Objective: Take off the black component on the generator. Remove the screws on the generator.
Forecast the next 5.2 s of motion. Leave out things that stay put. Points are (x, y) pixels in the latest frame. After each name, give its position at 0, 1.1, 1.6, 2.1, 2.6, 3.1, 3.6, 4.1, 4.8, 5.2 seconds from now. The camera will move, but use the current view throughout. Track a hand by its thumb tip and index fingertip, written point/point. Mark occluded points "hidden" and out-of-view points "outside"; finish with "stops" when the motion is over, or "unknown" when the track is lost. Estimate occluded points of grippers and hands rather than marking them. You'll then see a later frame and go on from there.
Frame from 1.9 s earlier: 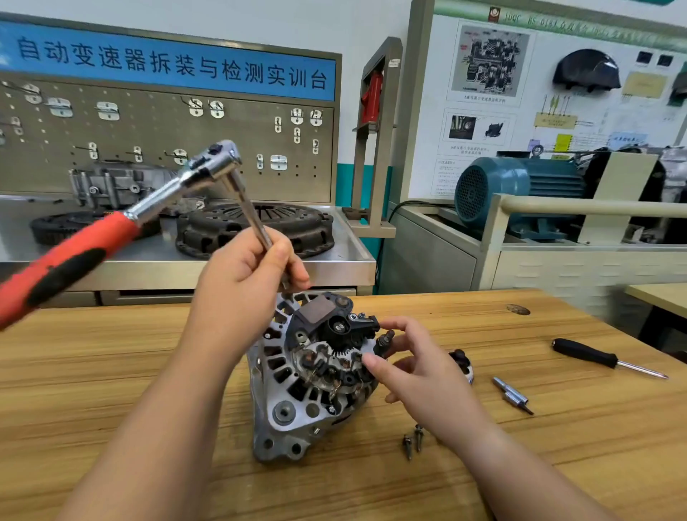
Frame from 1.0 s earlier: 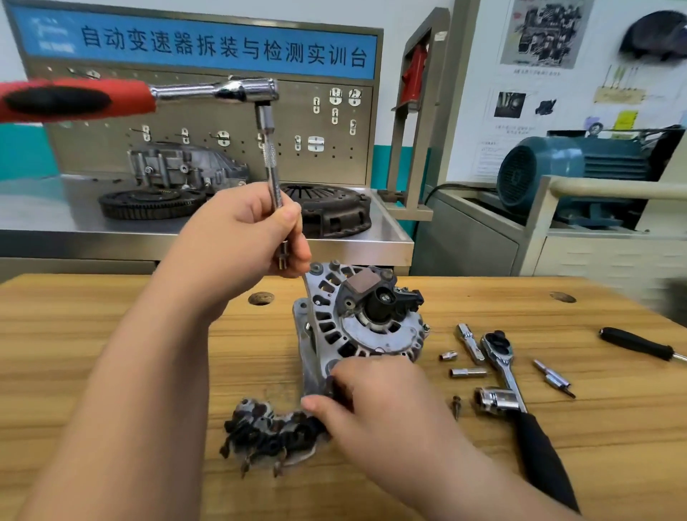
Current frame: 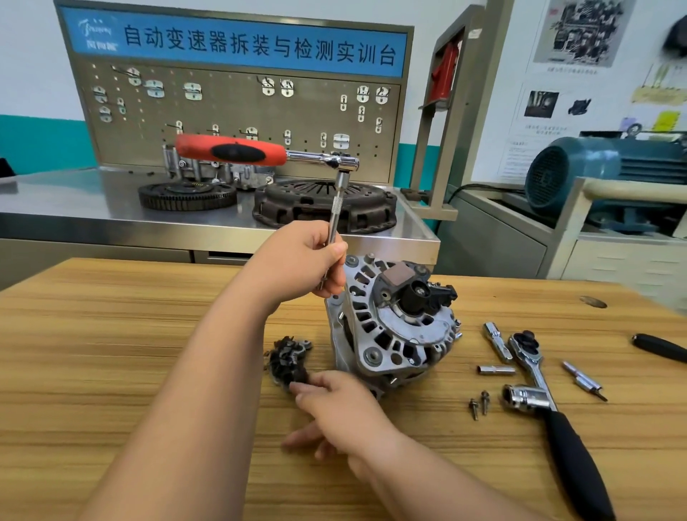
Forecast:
red-handled ratchet wrench with extension: (294, 156) (492, 154) (565, 161) (450, 136) (404, 154) (423, 175) (469, 215) (487, 157) (492, 169) (492, 166)
black rectifier component: (289, 362) (285, 339) stops
left hand: (337, 243)/(340, 262) (419, 231)/(426, 231) (465, 336)/(412, 239) (461, 227)/(448, 256) (423, 235)/(415, 264) (413, 239)/(421, 266) (426, 238)/(420, 266) (464, 239)/(471, 252) (372, 246)/(385, 244) (371, 250)/(383, 249)
right hand: (301, 397)/(308, 373) (504, 167)/(493, 188) (572, 172)/(555, 197) (498, 132)/(468, 159) (398, 310)/(399, 320) (464, 343)/(475, 352) (472, 253)/(460, 263) (474, 142)/(453, 150) (489, 172)/(472, 175) (489, 169)/(469, 173)

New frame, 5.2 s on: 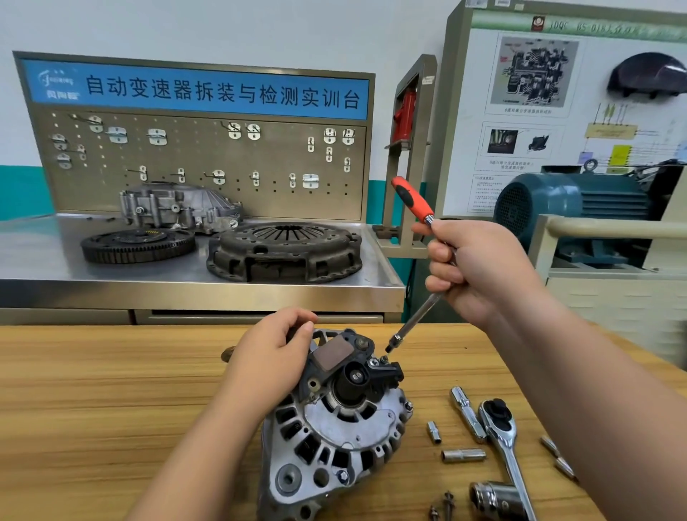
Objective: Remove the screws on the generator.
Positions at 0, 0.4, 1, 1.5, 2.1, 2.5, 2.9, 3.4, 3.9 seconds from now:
red-handled ratchet wrench with extension: (432, 222) (417, 222) (403, 225) (371, 227) (410, 227) (393, 227) (374, 232) (385, 227) (413, 228)
left hand: (307, 320)/(321, 317) (307, 320)/(320, 317) (292, 319)/(318, 323) (285, 327)/(317, 321) stops
right hand: (430, 226)/(408, 231) (418, 226)/(393, 230) (404, 228)/(381, 236) (376, 225)/(360, 245) (398, 240)/(395, 241) (390, 255)/(367, 249) (368, 252)/(341, 247) (382, 252)/(355, 219) (402, 245)/(392, 224)

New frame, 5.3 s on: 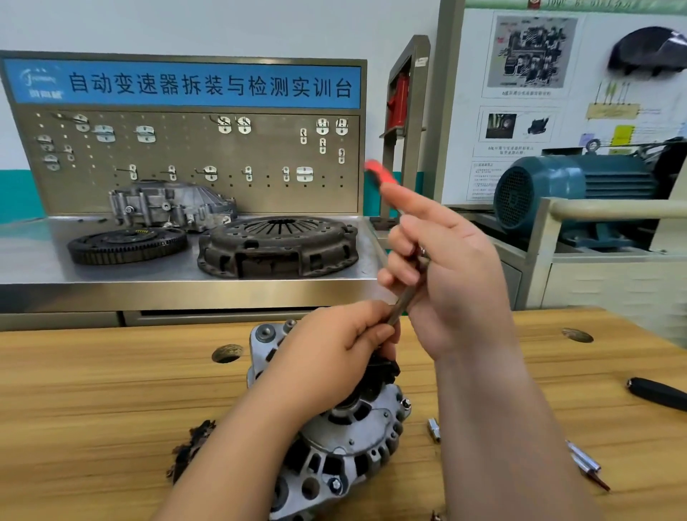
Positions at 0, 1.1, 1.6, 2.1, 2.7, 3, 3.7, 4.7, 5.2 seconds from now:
red-handled ratchet wrench with extension: (395, 191) (387, 208) (398, 215) (373, 211) (362, 209) (354, 212) (346, 218) (387, 210) (363, 213)
right hand: (393, 229)/(379, 190) (385, 225)/(365, 215) (399, 232)/(378, 227) (369, 232)/(352, 234) (361, 215)/(335, 193) (344, 225)/(313, 191) (339, 225)/(318, 207) (382, 221)/(364, 221) (376, 230)/(352, 205)

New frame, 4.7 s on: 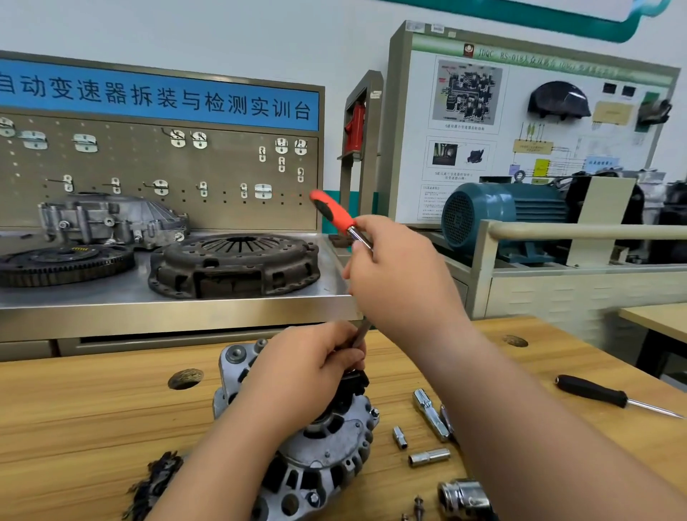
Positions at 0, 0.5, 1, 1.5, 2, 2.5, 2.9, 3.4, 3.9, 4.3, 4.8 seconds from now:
red-handled ratchet wrench with extension: (355, 233) (334, 237) (326, 250) (322, 254) (348, 244) (385, 238) (429, 254) (427, 253) (428, 255) (370, 240) (360, 241)
left hand: (358, 345)/(362, 358) (358, 347)/(364, 360) (363, 351)/(371, 363) (366, 348)/(378, 361) (371, 353)/(381, 371) (364, 349)/(367, 360) (358, 347)/(384, 369) (355, 352)/(381, 373) (357, 351)/(387, 366) (367, 352)/(367, 362) (366, 353)/(367, 369)
right hand: (351, 243)/(334, 243) (347, 252)/(326, 230) (350, 259)/(337, 239) (341, 273)/(330, 251) (351, 289)/(351, 283) (348, 261)/(361, 290) (363, 254)/(371, 286) (365, 258)/(375, 290) (366, 258)/(375, 289) (357, 269)/(386, 288) (344, 267)/(373, 289)

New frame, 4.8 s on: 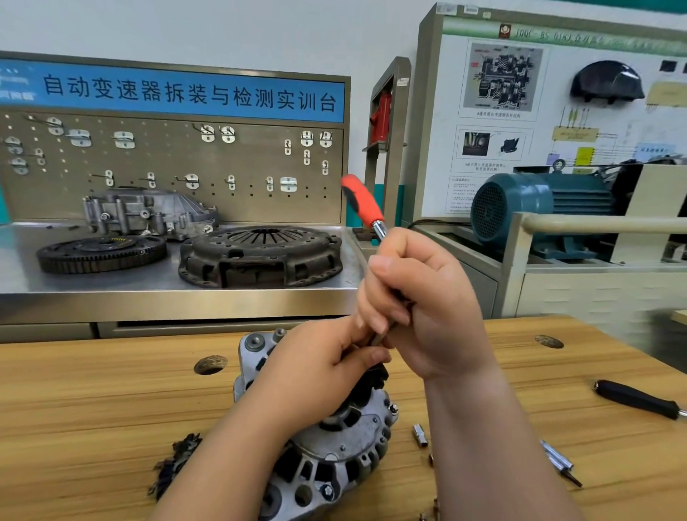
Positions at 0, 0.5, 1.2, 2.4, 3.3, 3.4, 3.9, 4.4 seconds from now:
red-handled ratchet wrench with extension: (380, 229) (390, 226) (378, 227) (393, 219) (366, 225) (373, 225) (368, 226) (366, 226)
left hand: (386, 346)/(386, 363) (389, 343)/(386, 356) (380, 344)/(374, 357) (373, 342)/(388, 354) (380, 343)/(370, 360) (379, 344)/(379, 358) (385, 344)/(377, 355) (376, 344)/(386, 362)
right hand: (362, 255)/(393, 278) (366, 252)/(390, 278) (365, 247)/(389, 274) (378, 234)/(388, 270) (365, 239)/(390, 266) (368, 236)/(386, 267) (366, 244)/(388, 269) (362, 242)/(381, 268)

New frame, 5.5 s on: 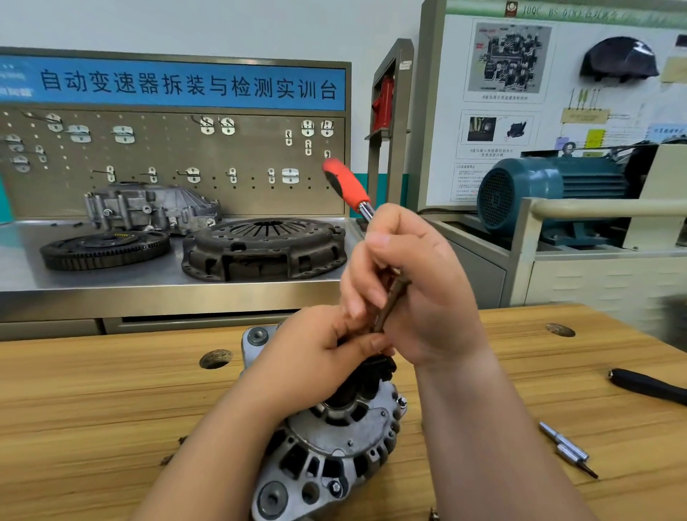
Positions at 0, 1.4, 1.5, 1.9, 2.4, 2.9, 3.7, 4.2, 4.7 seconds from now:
red-handled ratchet wrench with extension: (366, 211) (448, 217) (411, 203) (456, 220) (463, 224) (431, 206) (381, 206) (417, 203) (453, 218)
left hand: (388, 333)/(392, 345) (382, 333)/(387, 337) (390, 335)/(384, 343) (385, 331)/(387, 338) (381, 331)/(399, 329) (384, 334)/(385, 338) (392, 332)/(373, 346) (389, 330)/(378, 344) (386, 329)/(384, 340)
right hand: (362, 230)/(384, 254) (391, 220)/(398, 256) (373, 227)/(392, 254) (387, 223)/(395, 257) (391, 225)/(397, 260) (388, 223)/(397, 258) (363, 228)/(389, 254) (381, 217)/(392, 249) (389, 221)/(398, 254)

